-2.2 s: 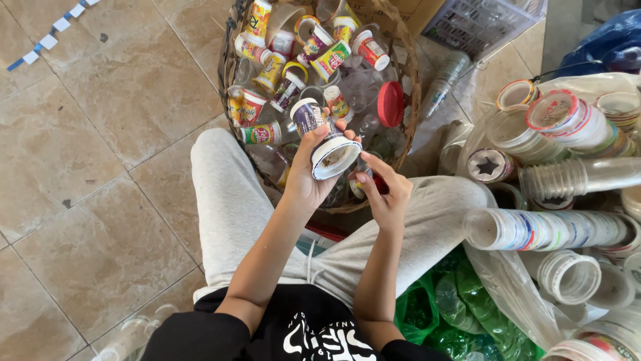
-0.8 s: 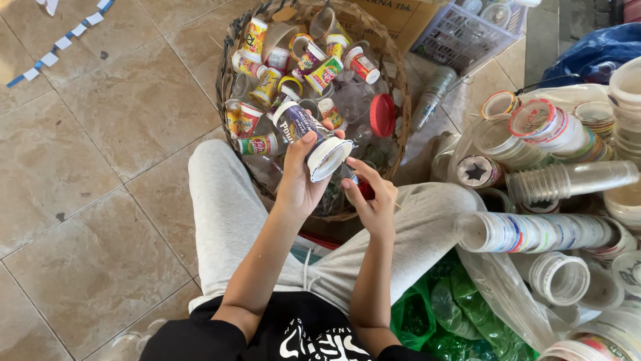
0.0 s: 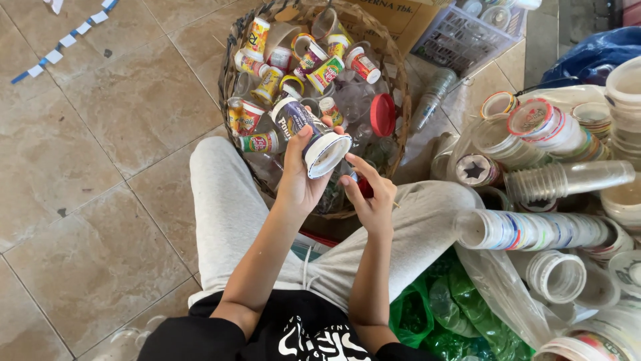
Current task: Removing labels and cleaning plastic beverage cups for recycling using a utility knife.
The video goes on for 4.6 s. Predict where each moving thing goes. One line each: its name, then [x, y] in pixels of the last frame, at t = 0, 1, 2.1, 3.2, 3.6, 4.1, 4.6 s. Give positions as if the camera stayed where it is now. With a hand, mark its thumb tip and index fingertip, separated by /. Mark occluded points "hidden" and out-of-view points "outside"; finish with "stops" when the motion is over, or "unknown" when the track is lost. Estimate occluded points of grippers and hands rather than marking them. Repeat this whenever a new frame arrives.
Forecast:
purple-labeled white plastic cup: [309, 136] [308, 138] [306, 140] [319, 144] [330, 148] [328, 148] [324, 150]
left hand: [302, 129]/[308, 110] [297, 128]/[321, 124] [296, 127]/[318, 122] [333, 144]/[319, 120] [353, 152]/[325, 119] [351, 153]/[320, 117] [342, 151]/[320, 123]
right hand: [343, 177]/[350, 155] [342, 176]/[349, 157] [340, 171]/[346, 153] [351, 167]/[381, 141] [350, 165]/[380, 135] [349, 162]/[374, 130] [350, 167]/[375, 136]

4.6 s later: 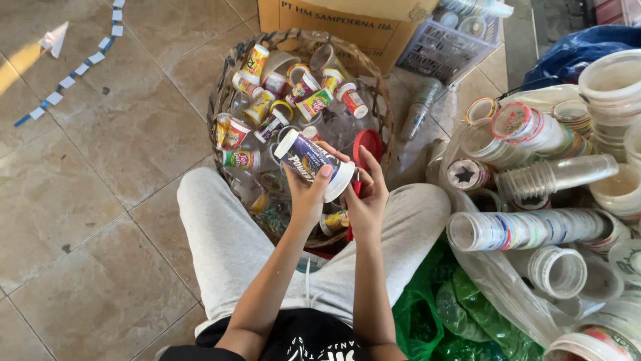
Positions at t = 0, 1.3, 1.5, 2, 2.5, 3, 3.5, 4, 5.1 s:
purple-labeled white plastic cup: [314, 165] [291, 161] [292, 161] [298, 159] [299, 160] [291, 159] [296, 163] stops
red utility knife: [355, 198] [348, 191] [348, 192] [346, 194] [345, 195] [349, 195] [340, 207] [341, 204] [352, 207]
left hand: [330, 165]/[308, 140] [288, 151]/[289, 145] [293, 151]/[288, 144] [309, 153]/[287, 140] [305, 152]/[292, 144] [287, 149]/[294, 144] [280, 150]/[300, 149] stops
right hand: [341, 179]/[362, 147] [327, 179]/[346, 156] [326, 180]/[348, 156] [327, 179]/[352, 159] [330, 181]/[352, 164] [329, 185]/[345, 163] [320, 204]/[337, 184] [322, 198]/[342, 172] [332, 205]/[337, 190]

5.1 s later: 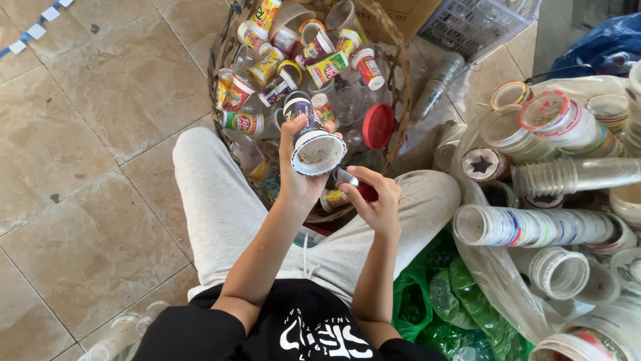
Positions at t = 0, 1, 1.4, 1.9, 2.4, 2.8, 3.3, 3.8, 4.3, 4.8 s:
purple-labeled white plastic cup: [311, 135] [318, 135] [320, 145] [321, 147] [321, 149] [314, 144] [294, 146] [313, 204] [324, 208] [318, 190]
red utility knife: [365, 189] [363, 192] [365, 189] [360, 194] [363, 191] [367, 184] [377, 190] [385, 194] [375, 209] [367, 204]
left hand: [296, 119]/[317, 123] [305, 131]/[321, 113] [317, 124]/[326, 120] [318, 125]/[323, 130] [321, 124]/[325, 133] [310, 118]/[315, 128] [314, 171]/[320, 128] [318, 230]/[360, 196] [329, 237]/[386, 188] [323, 220]/[363, 166]
right hand: [343, 184]/[351, 169] [340, 184]/[348, 178] [344, 178]/[353, 178] [338, 186]/[346, 183] [335, 182]/[344, 178] [327, 177]/[336, 172] [323, 211]/[344, 207] [332, 225]/[349, 226] [334, 251]/[352, 243] [343, 220]/[359, 211]

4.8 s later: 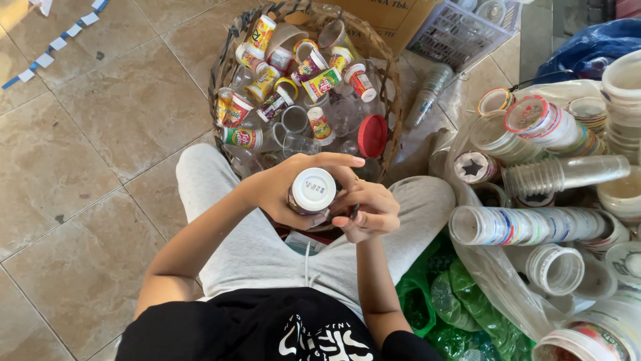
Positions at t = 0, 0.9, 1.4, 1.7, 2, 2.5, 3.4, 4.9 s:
purple-labeled white plastic cup: [312, 194] [328, 179] [332, 178] [329, 177] [325, 176] [323, 175] [310, 124] [306, 142]
red utility knife: [361, 206] [368, 181] [369, 178] [366, 176] [369, 174] [361, 172] [357, 183] [354, 189]
left hand: [318, 223]/[354, 169] [342, 201]/[360, 122] [348, 199]/[363, 117] [343, 197]/[361, 144] [340, 190]/[343, 114] [337, 188]/[341, 119] [298, 104]/[315, 89] [296, 120]/[307, 121]
right hand: [338, 222]/[353, 212] [364, 176]/[379, 169] [372, 167]/[380, 160] [367, 165]/[374, 161] [380, 157]/[381, 156] [376, 155]/[374, 155] [347, 177]/[349, 175] [331, 185]/[337, 179]

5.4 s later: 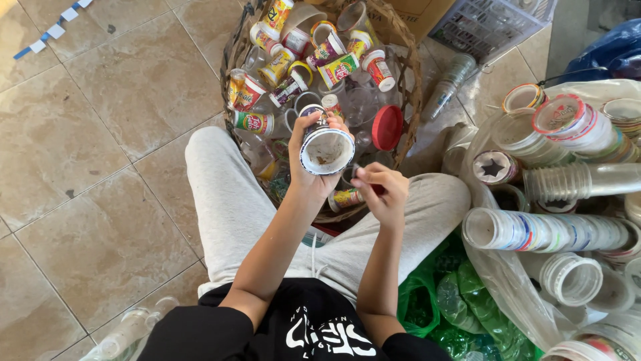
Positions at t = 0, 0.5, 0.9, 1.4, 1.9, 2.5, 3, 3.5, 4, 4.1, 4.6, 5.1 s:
purple-labeled white plastic cup: [322, 140] [320, 140] [321, 139] [317, 145] [314, 140] [324, 143] [328, 150] [329, 125] [324, 132] [323, 134] [316, 139] [318, 141]
red utility knife: [374, 185] [369, 183] [369, 180] [381, 175] [368, 183] [370, 185] [378, 177] [368, 183] [368, 183] [368, 183] [360, 182] [363, 178]
left hand: [313, 115]/[326, 117] [306, 117]/[329, 110] [308, 117]/[329, 110] [298, 118]/[313, 117] [301, 120]/[312, 110] [312, 122]/[323, 121] [325, 129]/[331, 132] [312, 110]/[332, 91] [320, 109]/[328, 105] [321, 115]/[326, 110] [311, 115]/[314, 111] [314, 118]/[317, 114]
right hand: [352, 178]/[361, 174] [350, 181]/[360, 161] [350, 176]/[355, 163] [364, 165]/[374, 154] [348, 176]/[353, 165] [349, 174]/[356, 172] [360, 162]/[368, 166] [347, 172]/[355, 170] [344, 172]/[353, 169] [345, 170]/[353, 170] [335, 175]/[340, 168] [341, 171]/[347, 166]

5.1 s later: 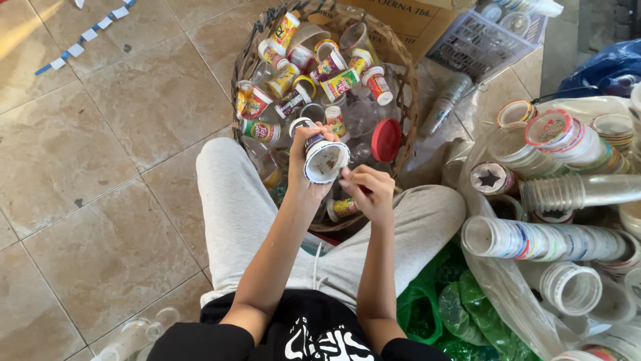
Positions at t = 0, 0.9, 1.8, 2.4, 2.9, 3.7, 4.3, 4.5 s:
purple-labeled white plastic cup: [319, 151] [323, 150] [316, 152] [328, 185] [339, 209] [328, 212] [334, 230] [352, 246]
red utility knife: [363, 188] [360, 185] [378, 170] [393, 189] [389, 196] [403, 212] [413, 214] [411, 206]
left hand: [315, 129]/[317, 126] [320, 127]/[325, 126] [312, 129]/[318, 127] [355, 200]/[350, 164] [358, 230]/[363, 194] [368, 225]/[347, 194] [373, 222]/[356, 208] [375, 249]/[374, 232]
right hand: [340, 180]/[347, 176] [336, 177]/[341, 168] [362, 157]/[364, 158] [449, 166]/[437, 149] [436, 180]/[397, 193] [465, 187]/[432, 179] [464, 178]/[463, 180] [456, 179]/[441, 174]

